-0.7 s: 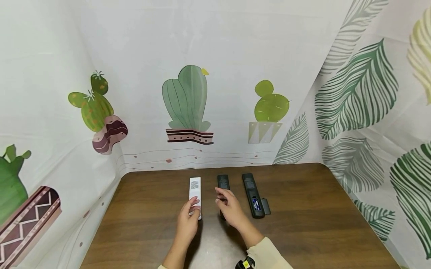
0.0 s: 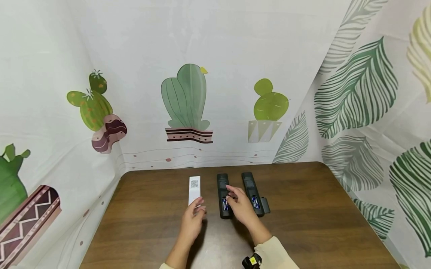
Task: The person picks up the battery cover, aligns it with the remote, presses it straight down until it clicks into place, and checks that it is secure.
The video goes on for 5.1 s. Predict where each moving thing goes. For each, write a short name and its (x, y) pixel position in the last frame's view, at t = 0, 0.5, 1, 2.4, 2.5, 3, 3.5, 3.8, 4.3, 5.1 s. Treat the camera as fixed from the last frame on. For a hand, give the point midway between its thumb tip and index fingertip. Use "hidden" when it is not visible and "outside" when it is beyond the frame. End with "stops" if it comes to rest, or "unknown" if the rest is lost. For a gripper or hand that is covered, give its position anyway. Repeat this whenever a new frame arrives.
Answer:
left hand: (204, 205) (209, 206) (211, 206) (219, 209) (219, 208) (220, 209) (220, 208) (220, 207) (223, 206) (224, 206)
right hand: (227, 192) (233, 193) (235, 198) (235, 201) (235, 202) (235, 204) stops

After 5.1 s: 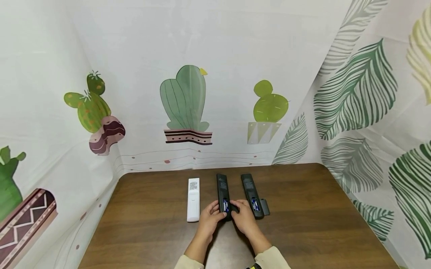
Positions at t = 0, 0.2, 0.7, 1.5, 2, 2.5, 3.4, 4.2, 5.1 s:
black battery cover: (234, 208) (234, 208) (234, 207) (234, 204) (234, 199) (230, 199) (227, 203) stops
right hand: (233, 208) (233, 207) (234, 206) (234, 204) (234, 199) (230, 199) (227, 202) (226, 203) (225, 205)

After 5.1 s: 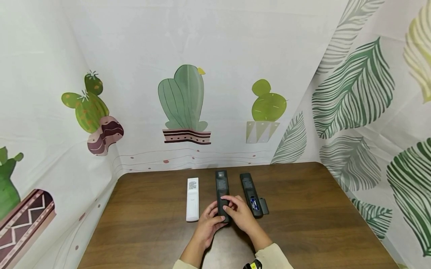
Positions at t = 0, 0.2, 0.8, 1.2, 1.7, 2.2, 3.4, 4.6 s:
right hand: (224, 204) (224, 204) (225, 203) (231, 197) (230, 196) (228, 198) (226, 201) (226, 201)

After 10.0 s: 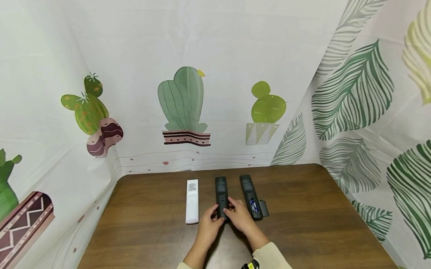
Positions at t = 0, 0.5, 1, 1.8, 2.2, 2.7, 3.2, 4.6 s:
right hand: (228, 204) (228, 204) (228, 205) (229, 207) (229, 206) (229, 206) (230, 205) (250, 200)

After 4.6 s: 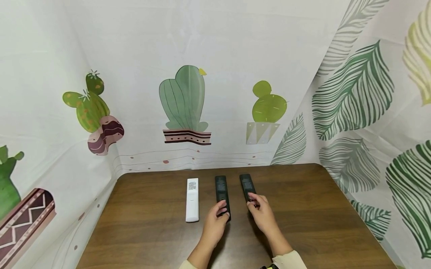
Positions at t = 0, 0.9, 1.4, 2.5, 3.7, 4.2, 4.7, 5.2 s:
left hand: (229, 208) (236, 210) (240, 212) (247, 213) (251, 212) (251, 211) stops
right hand: (250, 199) (261, 200) (265, 202) stops

